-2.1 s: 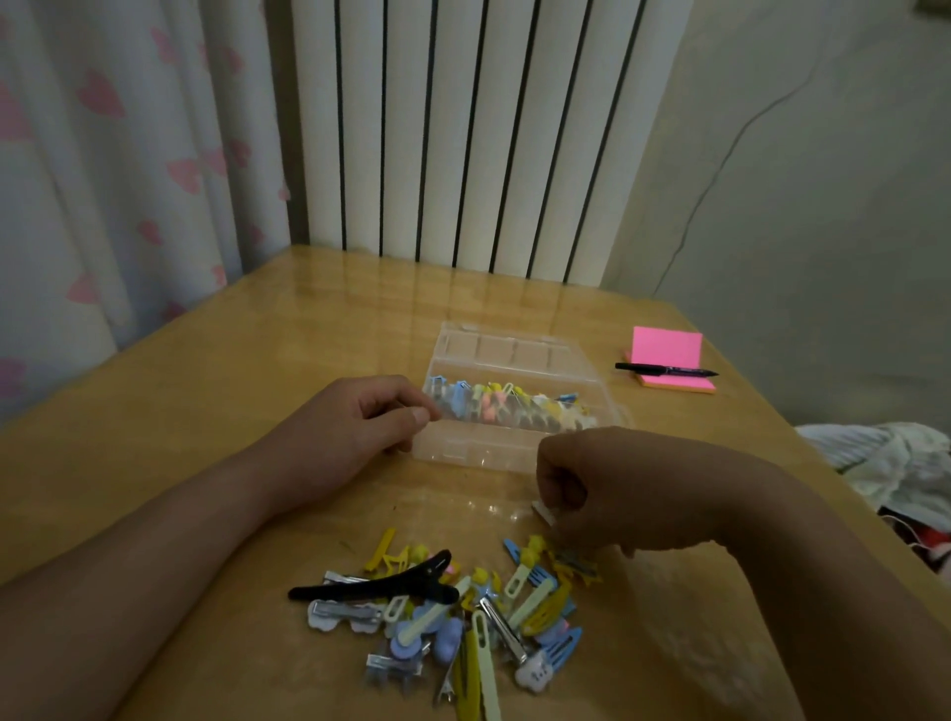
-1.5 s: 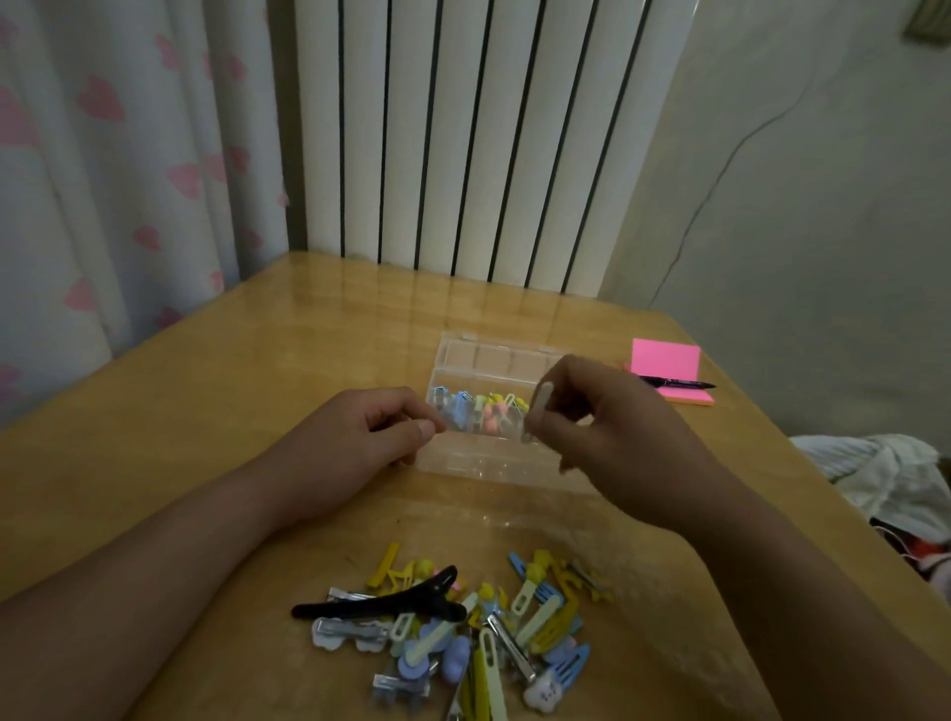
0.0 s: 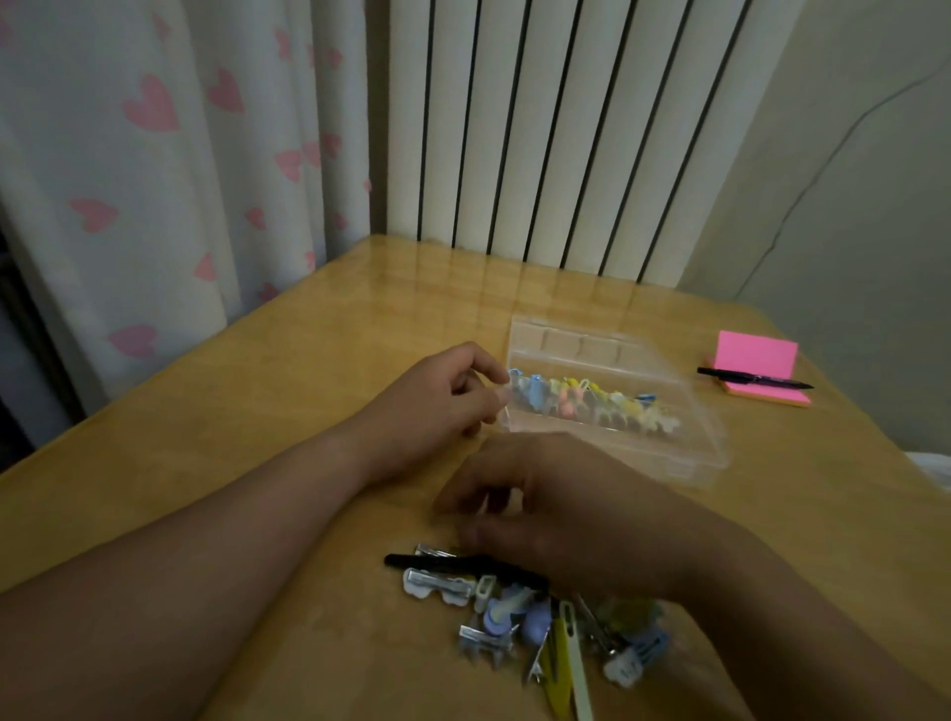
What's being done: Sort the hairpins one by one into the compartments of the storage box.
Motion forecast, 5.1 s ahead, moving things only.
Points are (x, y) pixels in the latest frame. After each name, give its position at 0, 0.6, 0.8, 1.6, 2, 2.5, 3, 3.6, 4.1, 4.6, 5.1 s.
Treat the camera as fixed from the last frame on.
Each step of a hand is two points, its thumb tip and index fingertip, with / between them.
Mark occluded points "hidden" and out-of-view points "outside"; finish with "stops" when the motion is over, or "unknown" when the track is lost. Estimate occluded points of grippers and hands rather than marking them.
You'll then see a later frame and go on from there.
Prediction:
large black hair clip: (468, 566) (468, 566) (468, 566) (468, 566) (457, 562) (508, 499) stops
lavender and pale green hair clip: (504, 612) (504, 612) (504, 612) (504, 612) (504, 612) (504, 612) (509, 525) (533, 399) (525, 416) stops
right hand: (462, 521)/(438, 504) (504, 423)/(501, 427) (622, 338)/(619, 342) (598, 392)/(588, 394) (481, 569)/(487, 536) (531, 503)/(521, 484) (533, 532)/(535, 535) (547, 407)/(547, 417) (540, 403)/(548, 426) (563, 417)/(557, 433) (497, 578)/(480, 571)

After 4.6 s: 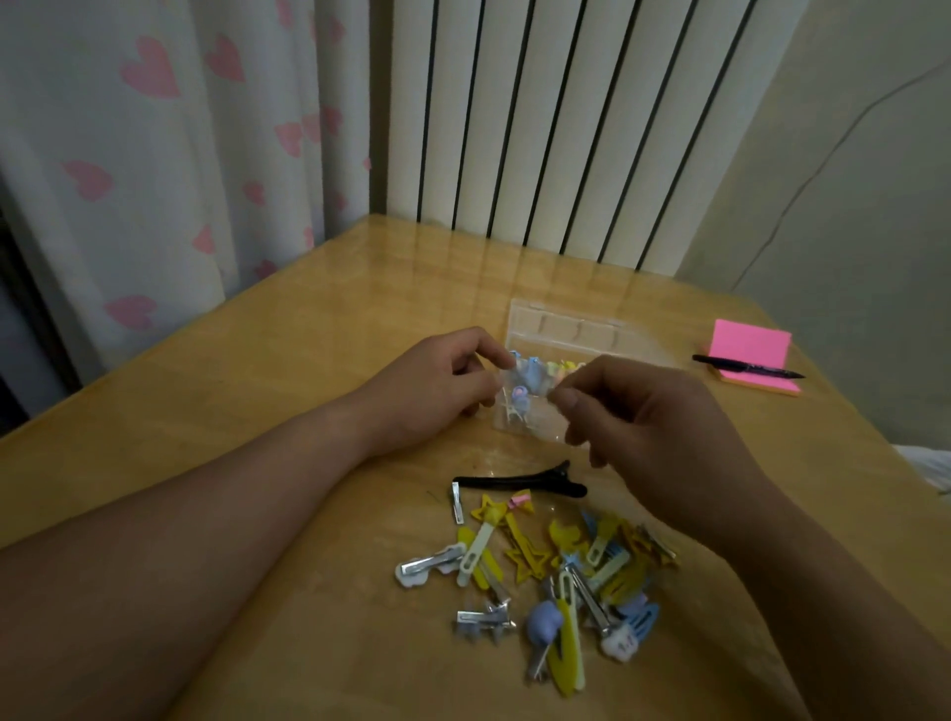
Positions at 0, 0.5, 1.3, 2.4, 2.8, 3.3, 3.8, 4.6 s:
pale green hair clip with yellow ornament: (478, 543) (475, 561) (453, 529) (546, 376) (528, 407) hidden hidden hidden
white cloud metal hair clip: (429, 565) (429, 565) (429, 565) (429, 565) (429, 565) (429, 565) (430, 535) (542, 401)
right hand: (561, 395)/(555, 411) (493, 548)/(476, 541) (485, 530)/(486, 519) (559, 386)/(563, 384) (544, 400)/(549, 403) (519, 391)/(515, 401) (438, 533)/(432, 523) (551, 388)/(565, 402)

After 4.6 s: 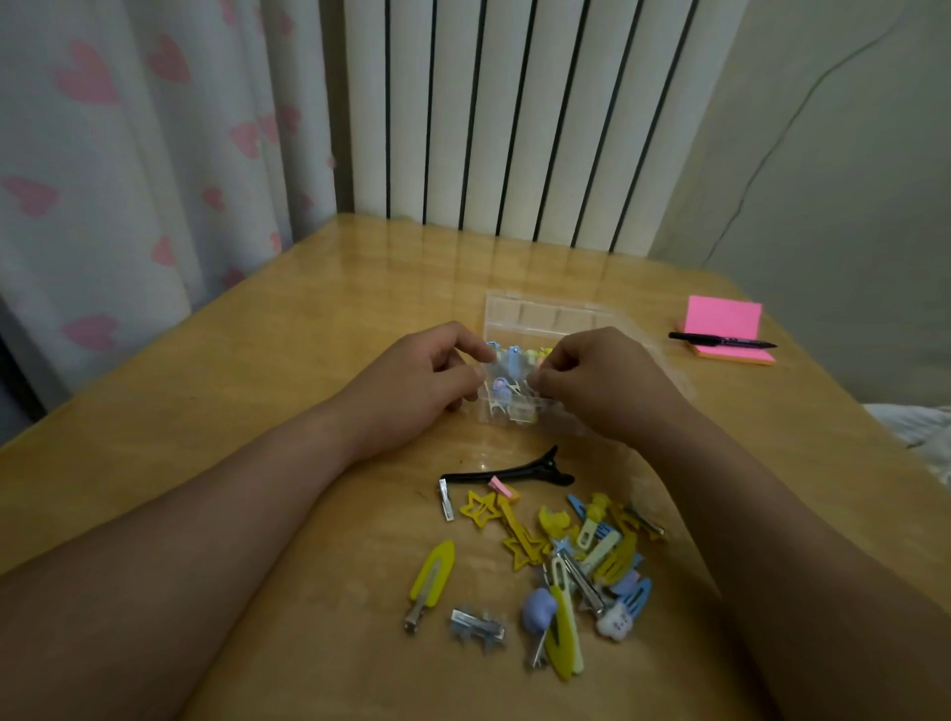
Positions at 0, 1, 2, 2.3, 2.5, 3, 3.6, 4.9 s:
yellow pointed alligator clip: (431, 577) (428, 583) (558, 407) stops
right hand: (532, 377)/(547, 390) (445, 599)/(413, 568) (560, 384)/(566, 390) (551, 381)/(561, 396) (549, 377)/(561, 392) (502, 396)/(518, 404) (496, 501)/(535, 505) (570, 388)/(596, 406)

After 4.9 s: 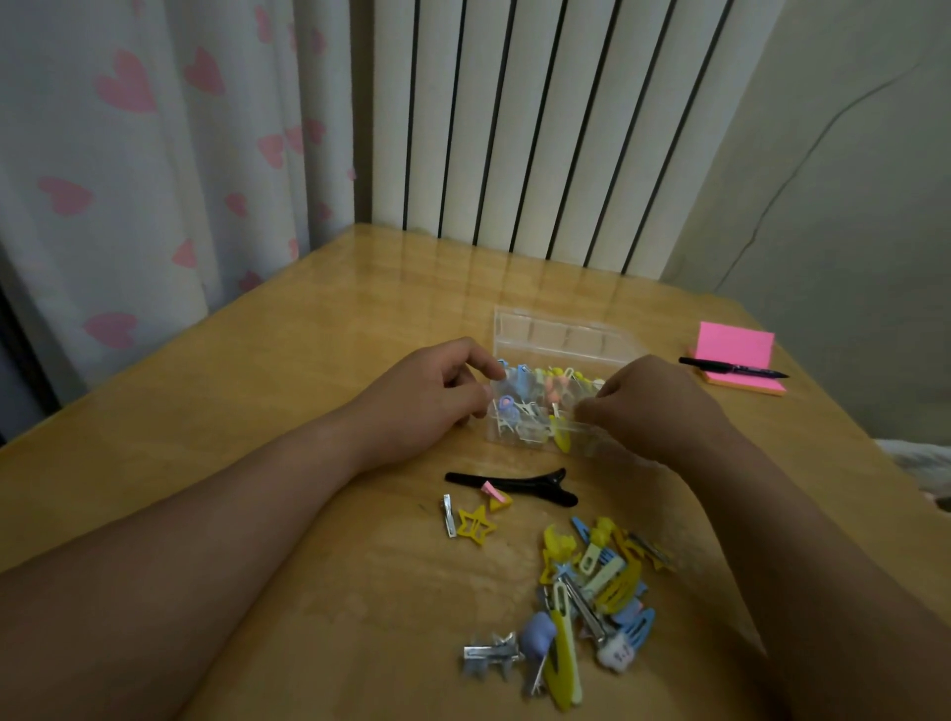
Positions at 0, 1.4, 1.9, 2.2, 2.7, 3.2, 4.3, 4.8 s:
yellow star hair clip: (474, 523) (532, 390) (579, 417) hidden hidden hidden hidden hidden
pink and yellow triangular hair clip: (495, 497) (495, 497) (495, 497) (495, 497) (490, 487) (503, 408) (576, 409) (576, 411)
right hand: (578, 409)/(603, 428) (543, 385)/(537, 392) (578, 400)/(570, 405) (581, 386)/(569, 389) (482, 494)/(490, 479) (504, 429)/(514, 422) (578, 391)/(584, 405) (520, 405)/(516, 404)

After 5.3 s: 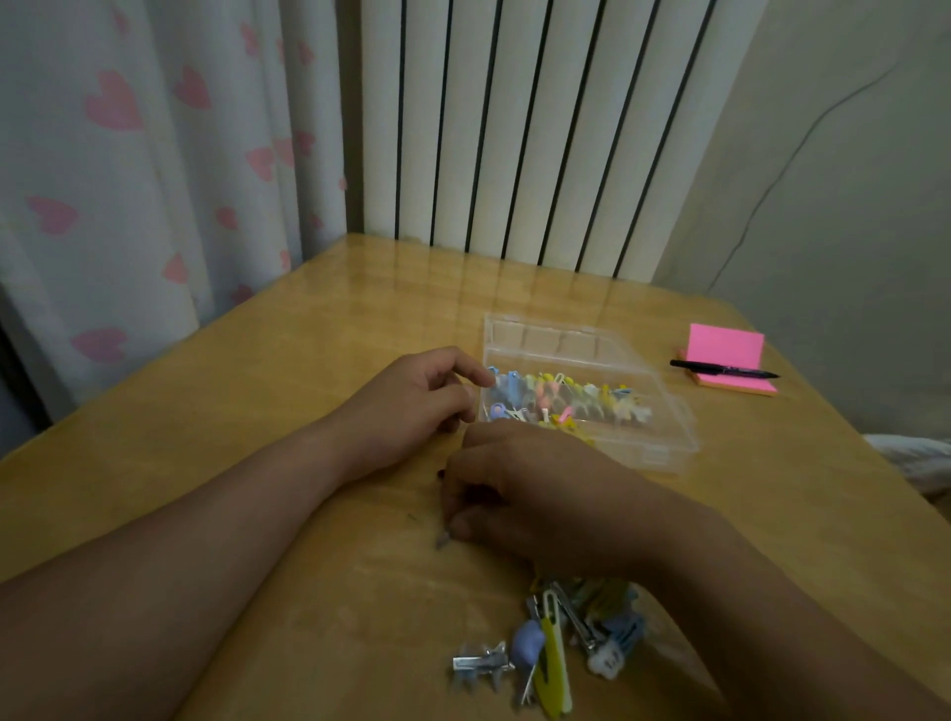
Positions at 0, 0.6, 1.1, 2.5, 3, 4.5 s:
small silver hair clip: (444, 535) (565, 416) hidden hidden hidden hidden
pale green hair clip with yellow ornament: (584, 555) (584, 555) (584, 555) (598, 416) (567, 426) hidden
rounded yellow hair clip: (546, 548) (546, 548) (546, 548) (546, 548) (546, 548) (573, 407)
right hand: (456, 525)/(450, 511) (567, 408)/(578, 409) (565, 368)/(568, 396) (599, 410)/(602, 410) (567, 409)/(576, 425) (581, 389)/(583, 404)

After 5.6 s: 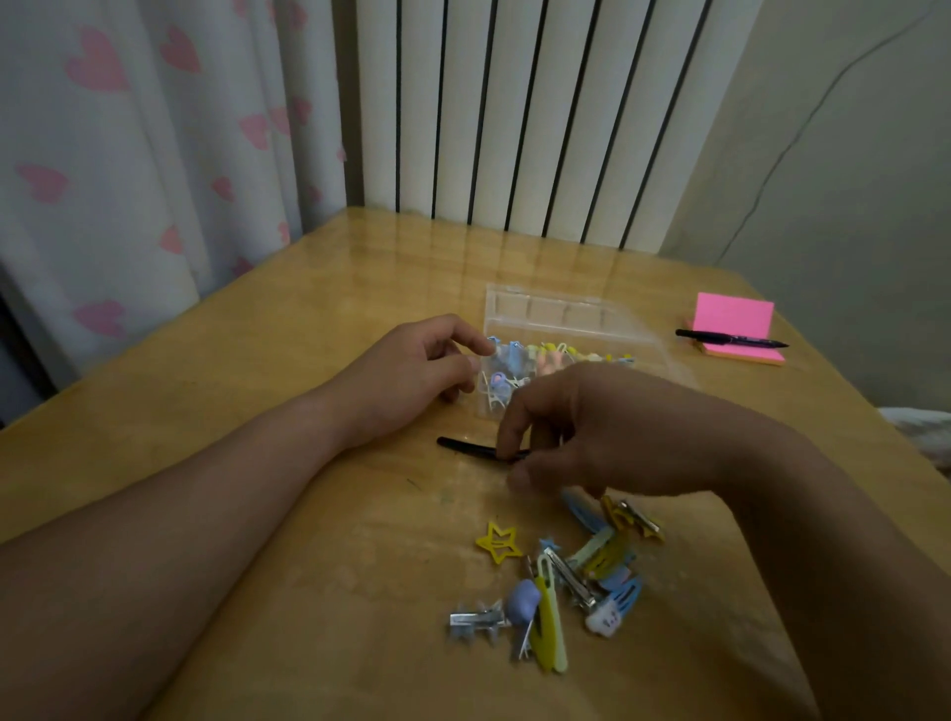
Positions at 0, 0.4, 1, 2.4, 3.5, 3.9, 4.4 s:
yellow star hair clip: (499, 543) (495, 546) (594, 376) hidden hidden hidden hidden
blue snap hair clip: (582, 511) (582, 511) (582, 511) (580, 511) (595, 384) hidden hidden
right hand: (514, 476)/(506, 460) (502, 527)/(499, 523) (603, 371)/(602, 367) (578, 496)/(581, 486) (603, 379)/(597, 378) (589, 374)/(586, 377) (594, 483)/(583, 480)

